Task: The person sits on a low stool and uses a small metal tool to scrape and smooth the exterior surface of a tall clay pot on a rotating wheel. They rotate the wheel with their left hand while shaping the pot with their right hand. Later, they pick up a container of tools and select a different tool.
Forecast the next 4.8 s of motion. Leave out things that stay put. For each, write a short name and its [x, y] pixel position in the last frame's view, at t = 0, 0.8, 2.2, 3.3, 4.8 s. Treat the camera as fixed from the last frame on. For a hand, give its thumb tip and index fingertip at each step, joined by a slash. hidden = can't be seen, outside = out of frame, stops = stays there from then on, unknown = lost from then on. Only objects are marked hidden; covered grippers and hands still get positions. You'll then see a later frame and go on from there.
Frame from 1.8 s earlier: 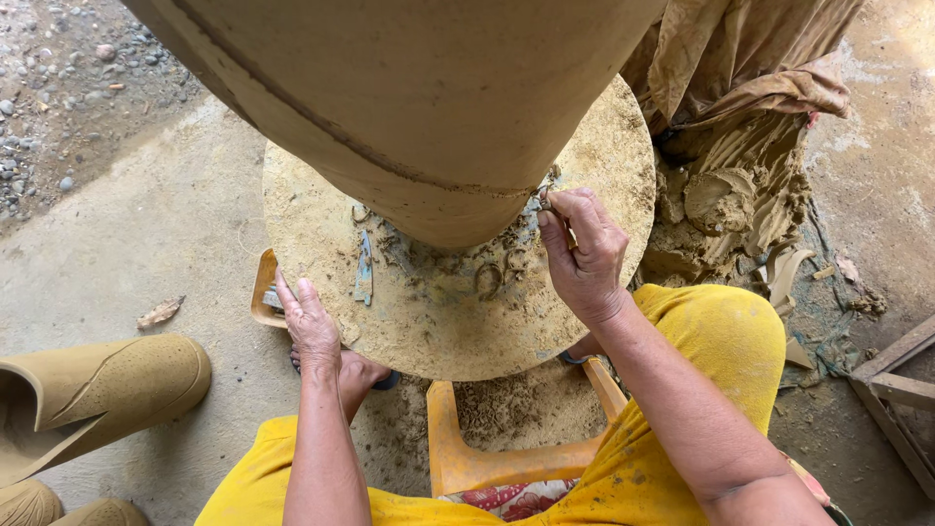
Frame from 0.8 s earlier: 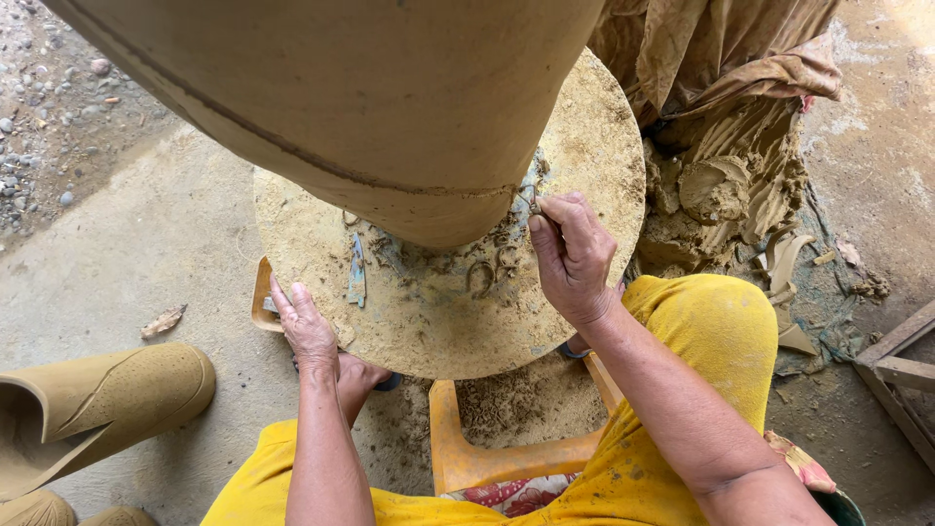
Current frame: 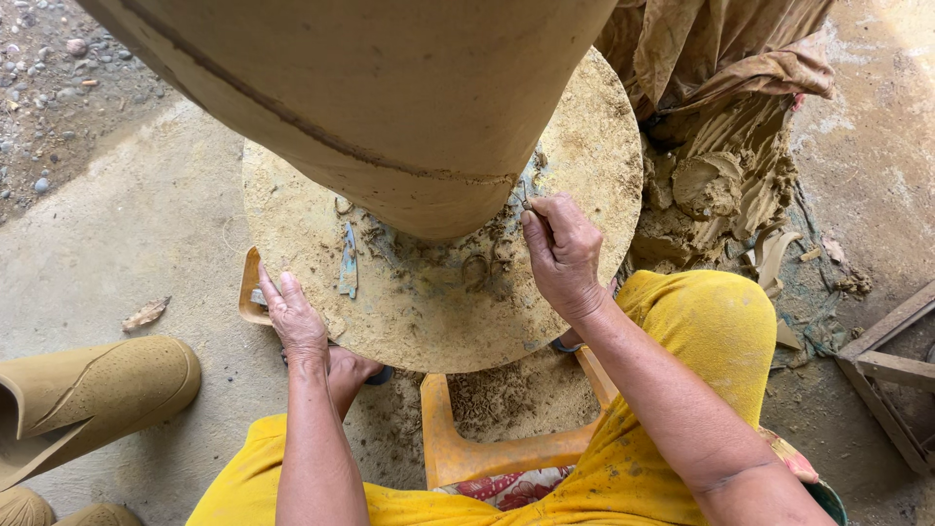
tall clay pot with notched rim: [392, 91] [373, 97] [375, 114] [338, 93] [313, 117]
round pottery wheel: [443, 196] [441, 187] [441, 190] [431, 186] [423, 190]
wood-handled wire loop tool: [536, 219] [531, 224] [517, 231] [549, 267] [510, 209]
left hand: [285, 273]/[260, 260] [287, 283]/[261, 271] [326, 324]/[294, 315] [324, 340]/[294, 335] [289, 289]/[285, 283]
right hand: [524, 209]/[527, 214] [521, 218]/[529, 228] [516, 234]/[508, 217] [535, 222]/[535, 188] [515, 221]/[507, 195]

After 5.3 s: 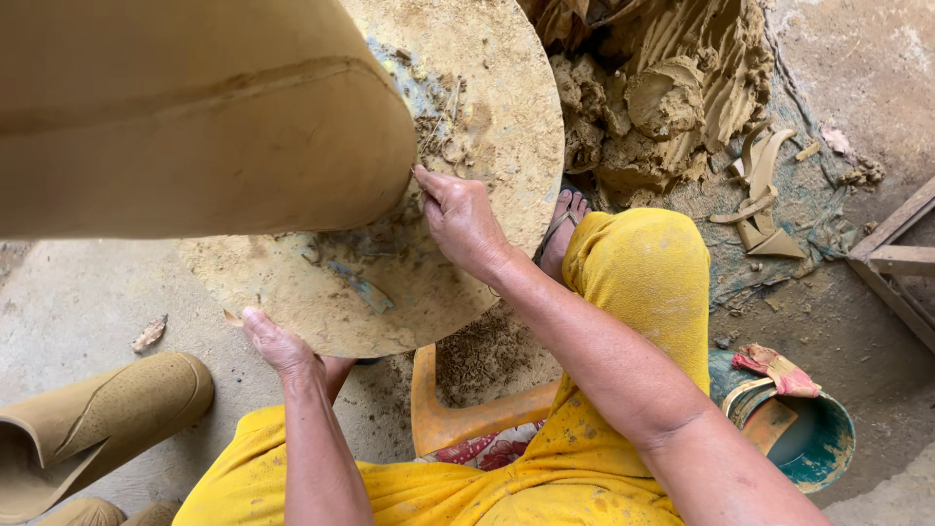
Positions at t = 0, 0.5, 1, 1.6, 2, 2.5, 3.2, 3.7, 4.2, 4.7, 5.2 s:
tall clay pot with notched rim: [190, 117] [230, 93] [241, 79] [209, 115] [209, 115] [209, 115] [221, 109] [258, 108] [286, 102] [304, 103] [323, 78]
round pottery wheel: [365, 164] [366, 165] [359, 161] [352, 191] [352, 191] [352, 191] [371, 180] [363, 173] [357, 177] [355, 175] [361, 168]
wood-handled wire loop tool: [422, 186] [431, 201] [532, 237] [486, 516] outside [584, 413] [466, 261] [450, 260] [449, 261] [457, 264] [455, 268]
left hand: [248, 313]/[275, 280] [272, 317]/[260, 330] [290, 335]/[270, 345] outside outside [456, 328]/[384, 278] [349, 314]/[313, 298] [281, 299]/[231, 308] [302, 307]/[255, 323] [314, 317]/[287, 335] [301, 305]/[295, 305]
right hand: [432, 198]/[417, 169] [426, 198]/[413, 178] [521, 167]/[514, 131] [485, 503]/[460, 501] outside [564, 379]/[543, 314] [448, 221]/[436, 185] [428, 218]/[421, 183] [423, 216]/[413, 185] [423, 220]/[420, 188] [416, 223]/[413, 193]

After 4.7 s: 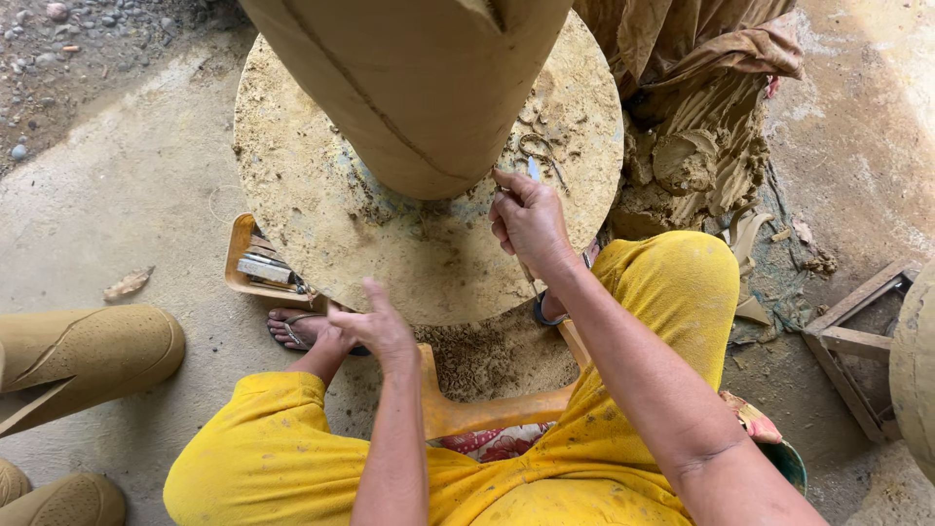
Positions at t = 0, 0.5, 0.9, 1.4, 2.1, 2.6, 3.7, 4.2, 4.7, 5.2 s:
tall clay pot with notched rim: [416, 76] [433, 61] [442, 49] [441, 36] [442, 14] outside outside outside outside outside
wood-handled wire loop tool: [516, 245] [519, 245] [533, 240] [546, 231] [570, 218] [596, 198] [678, 162] [735, 131] [794, 95] outside
left hand: [360, 274]/[320, 292] [346, 262]/[329, 267] [312, 268]/[306, 270] [337, 273]/[326, 278] [334, 268]/[301, 277] [350, 274]/[316, 290] [366, 265]/[308, 290] [369, 266]/[312, 294] [376, 271]/[315, 294] [378, 268]/[313, 296]
right hand: [497, 198]/[496, 172] [498, 196]/[495, 173] [506, 179]/[494, 167] [510, 177]/[493, 163] [527, 158]/[508, 150] [541, 132]/[520, 129] [584, 66]/[557, 69] [626, 11]/[597, 28] outside outside

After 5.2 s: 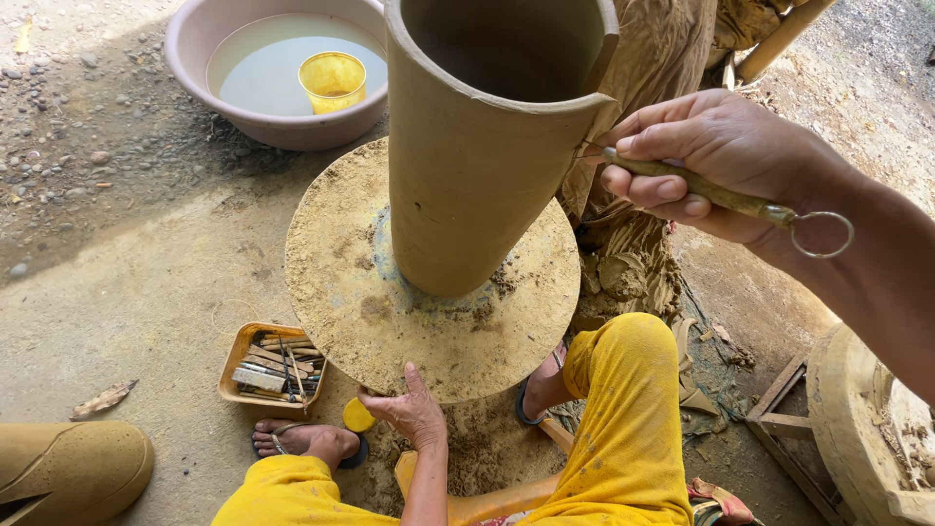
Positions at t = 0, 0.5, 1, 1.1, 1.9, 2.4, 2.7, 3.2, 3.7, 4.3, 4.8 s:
tall clay pot with notched rim: [479, 139] [477, 133] [463, 135] [462, 135] [470, 142] [476, 148] [477, 156] [476, 162] [475, 165] [476, 178] [469, 186]
wood-handled wire loop tool: [709, 190] [743, 178] [598, 220] [594, 214] [582, 182] [571, 199] [561, 215] [541, 233] [530, 247] [512, 266] [496, 280]
left hand: [407, 353]/[347, 381] [406, 352]/[346, 379] [404, 351]/[340, 378] [405, 351]/[341, 379] [405, 353]/[343, 375] [402, 356]/[342, 375] [392, 352]/[334, 372] [413, 375]/[360, 388] [433, 382]/[377, 391] [428, 385]/[370, 390] [398, 376]/[347, 380]
right hand: [628, 139]/[616, 154] [638, 118]/[612, 133] [603, 145]/[590, 159] [596, 144]/[586, 159] [583, 162]/[578, 180] [572, 192]/[571, 208] [564, 208]/[561, 224] [542, 228]/[542, 239] [531, 241]/[530, 251] [511, 260]/[510, 265] [496, 277]/[496, 280]

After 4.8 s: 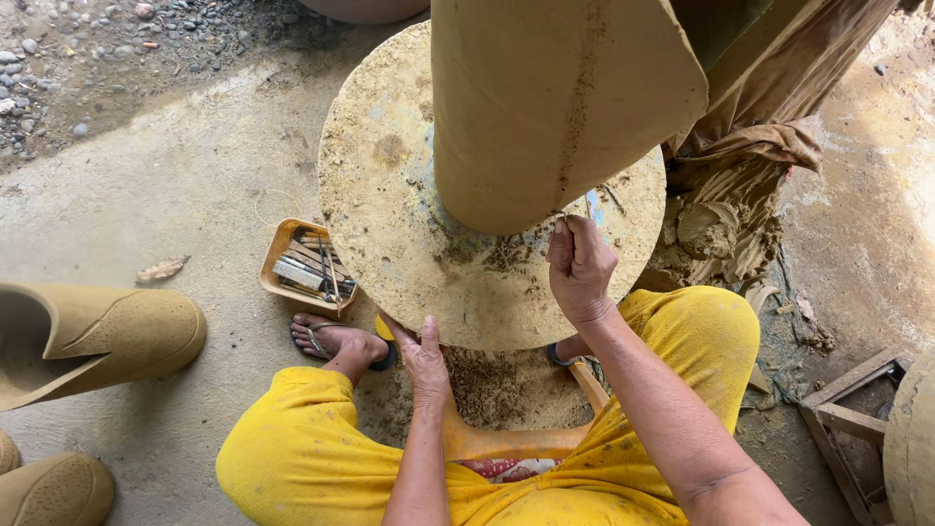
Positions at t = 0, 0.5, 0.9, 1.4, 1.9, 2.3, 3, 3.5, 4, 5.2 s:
tall clay pot with notched rim: [548, 94] [551, 103] [552, 106] [490, 106] [465, 82] [471, 88] [540, 22] [552, 27] [552, 28] [565, 29]
wood-handled wire loop tool: [561, 228] [566, 232] [561, 234] [586, 255] [600, 241] [593, 238] [652, 156] [664, 29] [685, 55] [680, 146]
left hand: [430, 315]/[376, 306] [432, 321]/[383, 312] [426, 317]/[385, 311] [379, 286]/[347, 272] [365, 277]/[349, 270] [362, 273]/[354, 263] [383, 286]/[342, 283] [449, 314]/[392, 305] [478, 322]/[413, 321] [427, 307]/[382, 293]
right hand: [562, 224]/[561, 228] [566, 230]/[566, 232] [561, 236]/[561, 235] [587, 252]/[580, 230] [595, 240]/[591, 221] [590, 239]/[588, 223] [659, 173]/[672, 140] [662, 55]/outside [678, 74]/[690, 36] [673, 150]/[676, 125]

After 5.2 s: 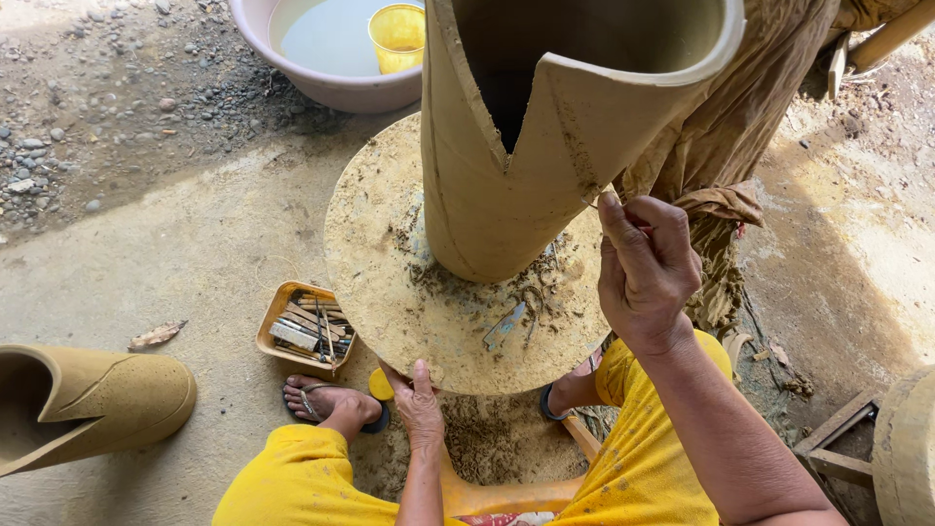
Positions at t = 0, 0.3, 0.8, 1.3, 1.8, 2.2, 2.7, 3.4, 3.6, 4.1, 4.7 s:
tall clay pot with notched rim: [529, 124] [529, 128] [513, 147] [497, 154] [501, 172] [494, 180] [478, 188] stops
wood-handled wire loop tool: [611, 212] [600, 219] [585, 233] [572, 240] [564, 256] [556, 266] [552, 328] [576, 315] [591, 315] [543, 325] [542, 314]
left hand: [418, 358]/[376, 348] [402, 350]/[367, 342] [381, 336]/[358, 329] [371, 327]/[357, 318] [369, 323]/[352, 314] [366, 324]/[352, 315] [363, 327]/[351, 319] [360, 319]/[346, 313] [361, 320]/[346, 316] [371, 341]/[355, 329] [390, 358]/[365, 351]
right hand: [607, 215]/[604, 197] [598, 221]/[594, 207] [577, 237]/[579, 222] [569, 250]/[570, 235] [562, 266]/[557, 250] [558, 280]/[550, 261] [543, 288]/[534, 278] [546, 275]/[543, 277] [559, 267]/[553, 267] [539, 282]/[535, 270] [540, 269]/[536, 261]

